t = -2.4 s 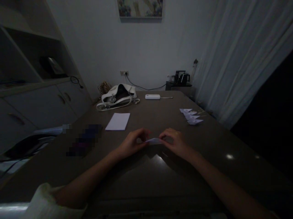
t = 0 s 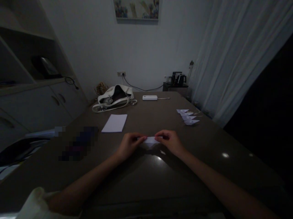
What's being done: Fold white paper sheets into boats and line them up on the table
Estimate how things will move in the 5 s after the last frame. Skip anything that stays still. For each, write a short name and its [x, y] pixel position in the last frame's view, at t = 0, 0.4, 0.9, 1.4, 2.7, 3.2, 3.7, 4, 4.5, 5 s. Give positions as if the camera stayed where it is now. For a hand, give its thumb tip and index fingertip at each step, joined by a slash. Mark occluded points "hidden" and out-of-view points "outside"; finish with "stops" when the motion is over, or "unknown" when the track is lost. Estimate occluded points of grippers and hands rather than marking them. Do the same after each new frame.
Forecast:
folded white paper: [151, 141] [150, 143] [150, 145] [148, 150] [150, 152] [153, 147] [157, 139] [173, 125] [154, 140] [154, 137]
left hand: [146, 137]/[147, 138] [148, 139]/[149, 143] [150, 143]/[150, 145] [151, 142]/[151, 152] [153, 147]/[144, 156] [152, 145]/[149, 155] [150, 142]/[150, 149] [143, 139]/[142, 145] [148, 141]/[145, 148] [145, 139]/[141, 146]
right hand: [154, 138]/[154, 137] [154, 140]/[152, 137] [154, 138]/[153, 138] [153, 139]/[152, 141] [158, 132]/[157, 138] [156, 135]/[158, 141] [161, 128]/[163, 133] [177, 118]/[178, 123] [160, 130]/[162, 135] [162, 128]/[161, 130]

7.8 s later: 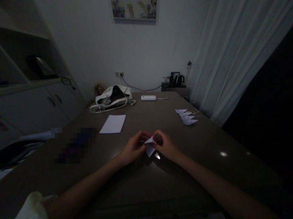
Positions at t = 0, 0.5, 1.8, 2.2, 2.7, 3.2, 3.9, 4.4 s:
folded white paper: [150, 147] [150, 147] [150, 141] [150, 139] [151, 139] [152, 141] [152, 139] [151, 137]
left hand: [149, 145]/[151, 137] [148, 147]/[151, 137] [151, 146]/[150, 144] [149, 144]/[148, 143] [148, 144]/[149, 144] [149, 147]/[151, 147] [151, 144]/[149, 132] [150, 141]/[149, 136]
right hand: [151, 144]/[153, 139] [151, 144]/[152, 137] [154, 141]/[152, 145] [155, 140]/[151, 144] [151, 146]/[153, 138] [151, 147]/[151, 140] [152, 143]/[155, 132] [152, 143]/[155, 128]

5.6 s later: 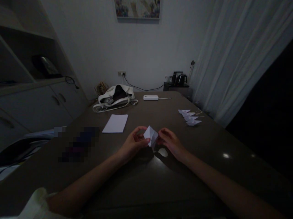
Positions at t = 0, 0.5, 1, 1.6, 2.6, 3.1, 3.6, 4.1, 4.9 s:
folded white paper: [151, 136] [150, 137] [148, 137] [151, 137] [151, 137] [152, 137] [152, 137] [151, 139] [152, 147]
left hand: [151, 140]/[147, 131] [153, 142]/[148, 132] [153, 142]/[148, 130] [153, 142]/[150, 130] [152, 144]/[150, 132] [154, 142]/[149, 131] [155, 144]/[152, 137] [154, 144]/[153, 142] [155, 154]/[152, 155]
right hand: [159, 133]/[160, 135] [153, 139]/[154, 145] [153, 142]/[156, 146] [153, 142]/[156, 146] [151, 143]/[153, 149] [152, 143]/[156, 132] [154, 138]/[155, 134] [156, 135]/[155, 139] [152, 141]/[154, 145]

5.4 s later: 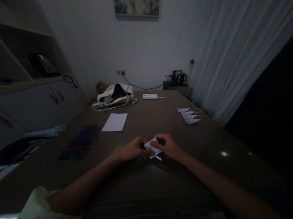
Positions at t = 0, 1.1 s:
folded white paper: [153, 148] [150, 139]
left hand: [155, 155]/[151, 156] [150, 134]/[148, 145]
right hand: [151, 142]/[154, 145] [153, 137]/[156, 147]

